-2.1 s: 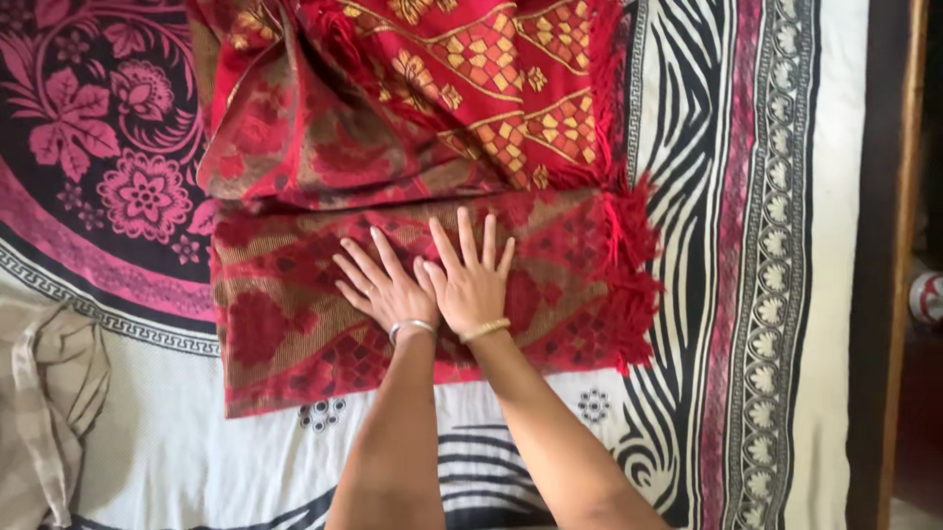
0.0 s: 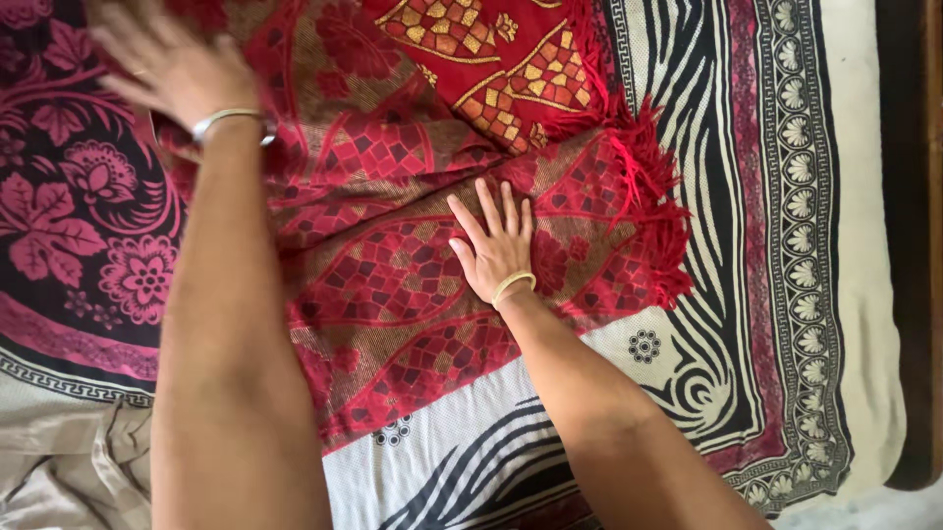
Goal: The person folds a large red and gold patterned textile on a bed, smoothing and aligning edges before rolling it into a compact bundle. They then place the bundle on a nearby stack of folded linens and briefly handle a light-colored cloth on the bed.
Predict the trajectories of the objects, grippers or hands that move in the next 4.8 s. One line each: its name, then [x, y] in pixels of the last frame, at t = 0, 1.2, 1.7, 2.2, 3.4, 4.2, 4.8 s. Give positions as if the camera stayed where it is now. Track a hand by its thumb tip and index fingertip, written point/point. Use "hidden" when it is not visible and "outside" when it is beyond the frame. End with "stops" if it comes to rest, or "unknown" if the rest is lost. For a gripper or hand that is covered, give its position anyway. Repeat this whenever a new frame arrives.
red and gold fringed textile: [405, 206] [361, 179] [369, 169] [359, 141] [418, 150] [384, 145] [396, 174]
left hand: [229, 41]/[147, 2] [149, 48]/[113, 28] unknown
right hand: [449, 238]/[448, 195] [443, 247]/[438, 204] stops

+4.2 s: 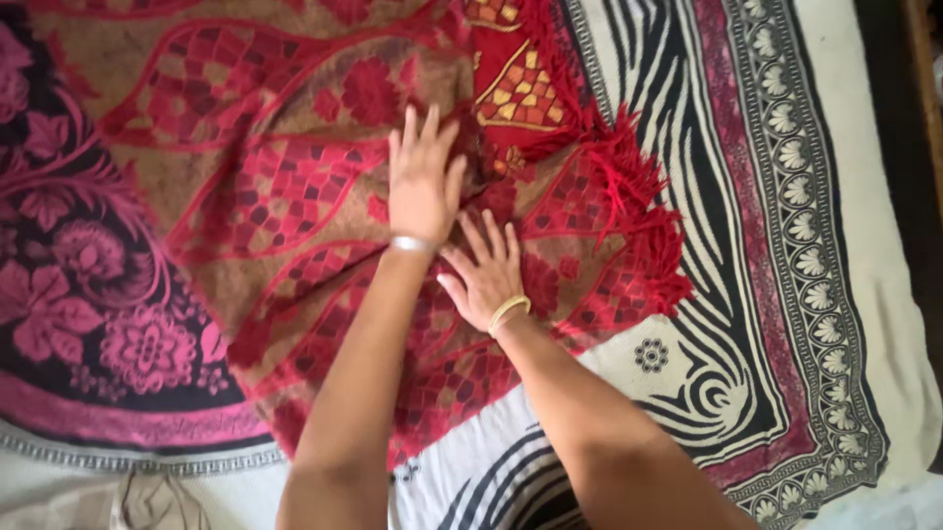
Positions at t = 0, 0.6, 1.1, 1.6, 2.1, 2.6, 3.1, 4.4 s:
red and gold fringed textile: [368, 199] [385, 223] [388, 236] [367, 295] [391, 337] [432, 280] [420, 275] [392, 253]
left hand: [460, 160]/[449, 123] [437, 318]/[387, 272] [369, 363]/[356, 324] [337, 444]/[336, 412] [386, 459]/[351, 422] [424, 318]/[379, 293] [496, 298]/[441, 271] [488, 317]/[448, 280]
right hand: [443, 275]/[441, 240] [408, 222]/[401, 176] [502, 320]/[471, 287] [490, 370]/[464, 353] [480, 425]/[471, 387] [533, 230]/[534, 216] [499, 156]/[498, 148] [461, 7]/outside

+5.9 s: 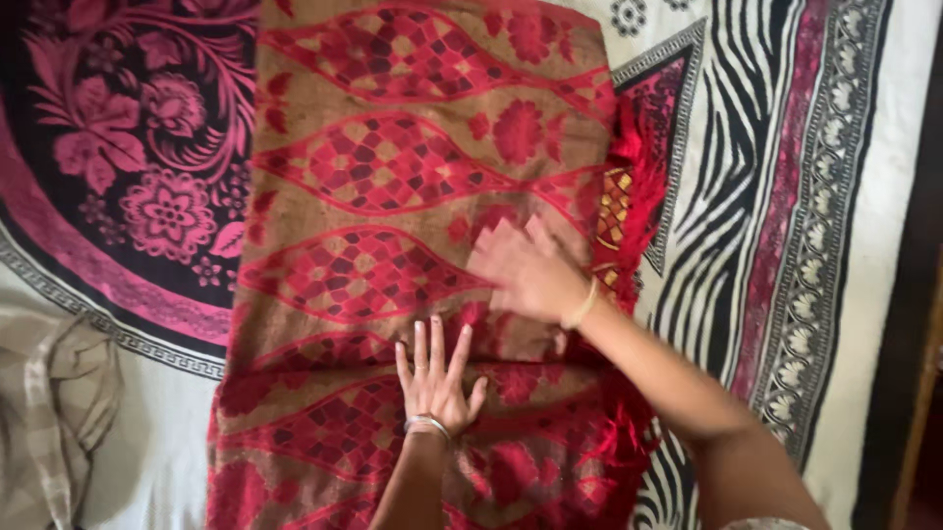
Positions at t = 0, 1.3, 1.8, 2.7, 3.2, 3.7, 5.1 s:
red and gold fringed textile: [427, 265] [430, 252] [452, 247] [453, 237] [469, 214] [495, 204] [477, 228]
left hand: [484, 382]/[465, 327] [488, 382]/[472, 326] [485, 365]/[476, 309] [498, 325]/[491, 270] [514, 224]/[519, 170] [430, 255]/[407, 198] [391, 367]/[408, 324]
right hand: [491, 298]/[470, 255] [621, 58]/[621, 33] [534, 181]/[541, 134] [490, 299]/[499, 246] [514, 240]/[533, 200] [558, 250]/[596, 216] [542, 369]/[543, 329]

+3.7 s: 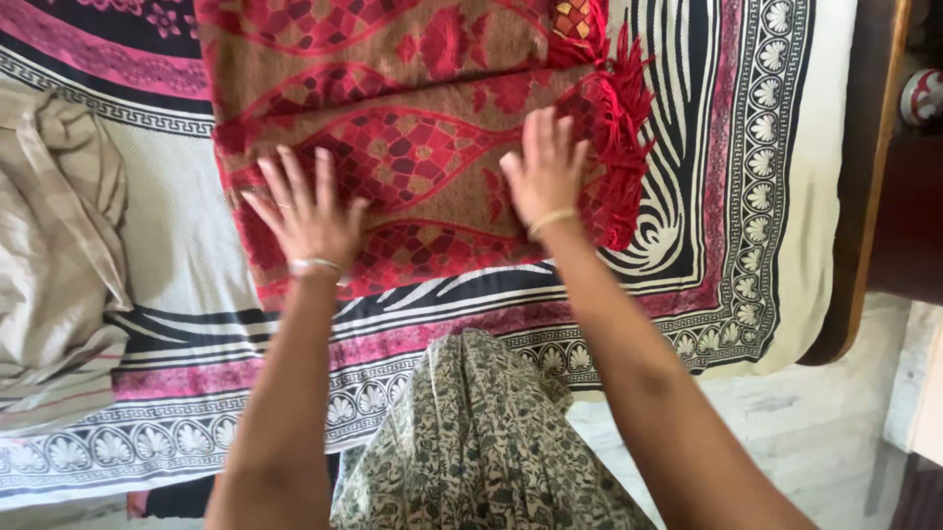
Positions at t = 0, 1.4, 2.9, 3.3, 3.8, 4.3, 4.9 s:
red and gold fringed textile: [420, 132] [413, 168] [395, 87] [408, 69] [394, 79] [394, 82] [408, 61]
left hand: [371, 204]/[326, 151] [373, 334]/[375, 286] [306, 150]/[274, 113] [422, 145]/[390, 103] [414, 155]/[376, 113] [418, 159]/[381, 122] [414, 141]/[375, 91]
right hand: [499, 163]/[526, 117] [523, 292]/[512, 251] [530, 58]/[517, 21] [428, 137]/[439, 89] [491, 99]/[516, 58] [502, 67]/[528, 30] [432, 83]/[441, 33]

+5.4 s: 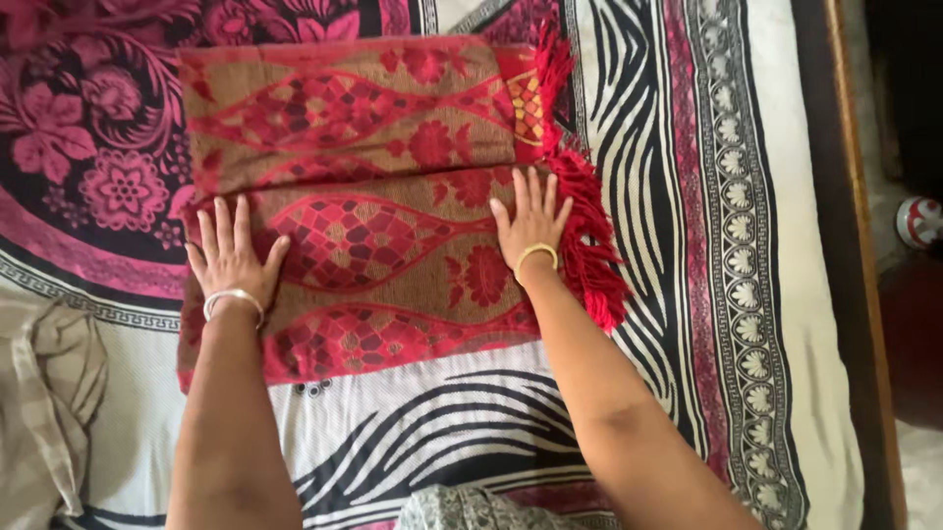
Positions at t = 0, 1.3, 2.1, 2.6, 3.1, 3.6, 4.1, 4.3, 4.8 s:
red and gold fringed textile: [390, 213] [320, 256] [270, 322] [277, 237] [285, 228] [309, 224] [313, 208] [330, 217] [325, 242]
left hand: [288, 243]/[237, 199] [238, 387]/[250, 351] [114, 375]/[143, 321] [149, 202]/[117, 162] [269, 251]/[224, 196] [192, 237]/[145, 189] [149, 295]/[122, 281] [155, 307]/[161, 311] [186, 346]/[211, 324]
right hand: [495, 204]/[519, 171] [432, 377]/[416, 331] [436, 352]/[430, 329] [396, 156]/[403, 125] [317, 203]/[345, 155] [415, 182]/[447, 149] [498, 239]/[525, 209] [491, 298]/[518, 287] [482, 282]/[465, 270]

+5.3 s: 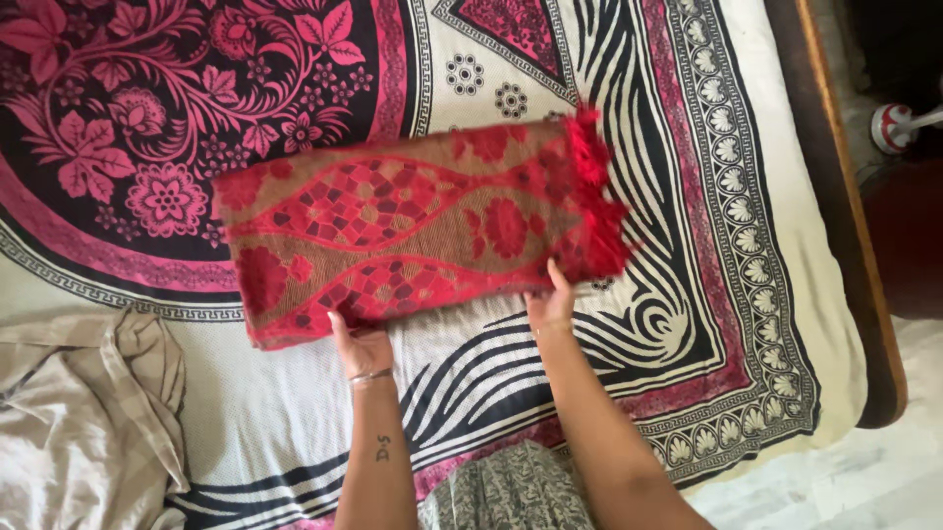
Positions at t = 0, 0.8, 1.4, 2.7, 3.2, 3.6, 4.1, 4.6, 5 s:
red and gold fringed textile: [420, 228] [446, 343] outside outside outside outside outside outside outside
left hand: [332, 317]/[340, 293] [307, 365]/[309, 336] [592, 507]/[588, 466] outside outside outside outside outside outside
right hand: [553, 264]/[551, 252] [656, 397]/[652, 350] outside outside outside outside outside outside outside

